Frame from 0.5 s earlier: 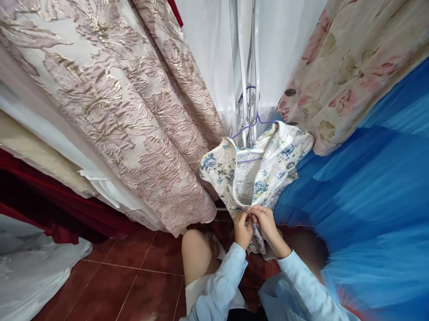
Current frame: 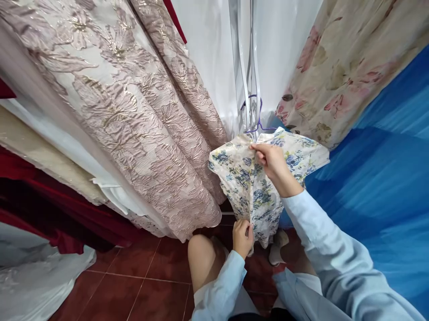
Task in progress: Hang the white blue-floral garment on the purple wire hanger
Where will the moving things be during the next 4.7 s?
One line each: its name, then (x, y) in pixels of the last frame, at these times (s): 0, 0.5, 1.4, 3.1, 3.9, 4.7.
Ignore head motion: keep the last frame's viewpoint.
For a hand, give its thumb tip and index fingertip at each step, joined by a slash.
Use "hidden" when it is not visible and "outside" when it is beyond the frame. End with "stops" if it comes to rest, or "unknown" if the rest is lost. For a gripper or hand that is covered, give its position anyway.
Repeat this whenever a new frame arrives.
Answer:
white blue-floral garment: (258, 183) (261, 183) (267, 181) (269, 177) (288, 211) (283, 208)
purple wire hanger: (259, 129) (259, 129) (259, 129) (259, 129) (264, 143) (264, 137)
left hand: (251, 225)/(250, 234) (239, 186)/(242, 180) (267, 146)/(264, 149) unknown
right hand: (253, 144)/(252, 148) (262, 149)/(261, 154) (263, 154)/(264, 161) (230, 201)/(223, 194) (294, 199)/(295, 202) (280, 163)/(286, 169)

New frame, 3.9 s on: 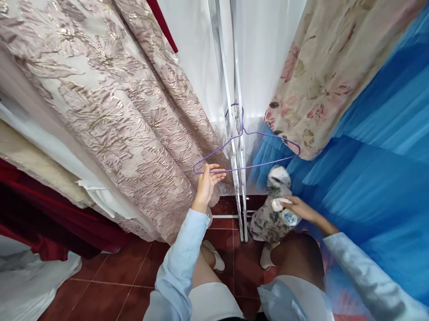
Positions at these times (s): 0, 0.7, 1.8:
white blue-floral garment: (273, 212) (263, 209) (253, 197)
left hand: (206, 162)/(216, 166) (274, 249)/(257, 207) (195, 153)/(200, 150)
right hand: (279, 201)/(280, 204) (258, 166)/(264, 172) (284, 157)/(286, 162)

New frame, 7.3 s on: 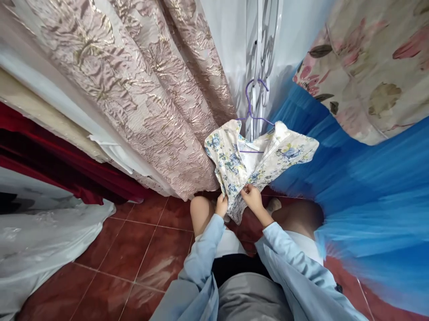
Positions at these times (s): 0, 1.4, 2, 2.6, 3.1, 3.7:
white blue-floral garment: (249, 169) (252, 162) (253, 156) (254, 161) (251, 160) (245, 161)
left hand: (230, 193)/(230, 193) (266, 209)/(264, 214) (245, 174)/(250, 170) (258, 141)/(261, 141) (251, 127)/(251, 127) (201, 158)/(203, 157)
right hand: (242, 190)/(242, 190) (249, 113)/(248, 118) (255, 142)/(255, 145) (259, 141)/(261, 150) (251, 154)/(255, 163) (232, 175)/(234, 169)

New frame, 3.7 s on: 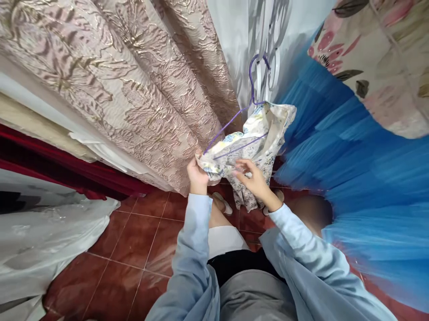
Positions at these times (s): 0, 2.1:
white blue-floral garment: (248, 156) (287, 175)
left hand: (199, 154)/(201, 152) (221, 175)/(223, 177)
right hand: (234, 173)/(235, 165) (339, 146)/(342, 151)

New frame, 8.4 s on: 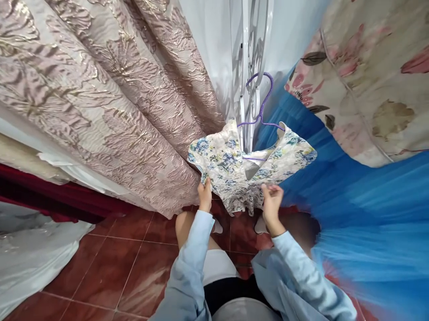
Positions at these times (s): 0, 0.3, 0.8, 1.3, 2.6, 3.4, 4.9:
white blue-floral garment: (245, 174) (239, 172) (246, 172) (251, 173) (255, 177) (256, 175) (261, 183)
left hand: (210, 177)/(210, 175) (204, 178)/(204, 177) (227, 197)/(222, 190) (242, 207)/(243, 209) (251, 150)/(257, 141) (218, 132)/(225, 136) (252, 198)/(255, 195)
right hand: (265, 183)/(273, 184) (239, 180)/(241, 182) (234, 194)/(236, 200) (240, 193)/(242, 203) (256, 148)/(255, 155) (246, 186)/(250, 195) (241, 204)/(255, 178)

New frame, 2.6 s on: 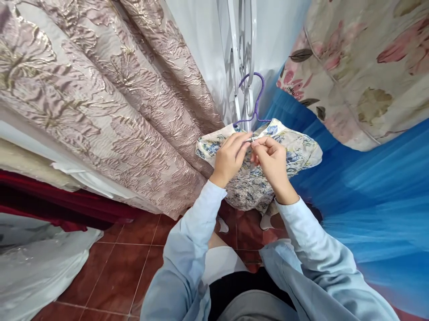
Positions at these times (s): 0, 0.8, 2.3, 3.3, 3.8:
white blue-floral garment: (253, 169) (255, 168) (260, 177) (281, 220) (276, 208)
left hand: (247, 144)/(253, 136) (216, 130)/(222, 134) (254, 192)/(256, 189) (282, 245)/(283, 225) (231, 206)/(229, 209)
right hand: (252, 143)/(252, 149) (247, 181)/(251, 189) (244, 199)/(255, 173) (284, 209)/(279, 207) (308, 181)/(306, 179)

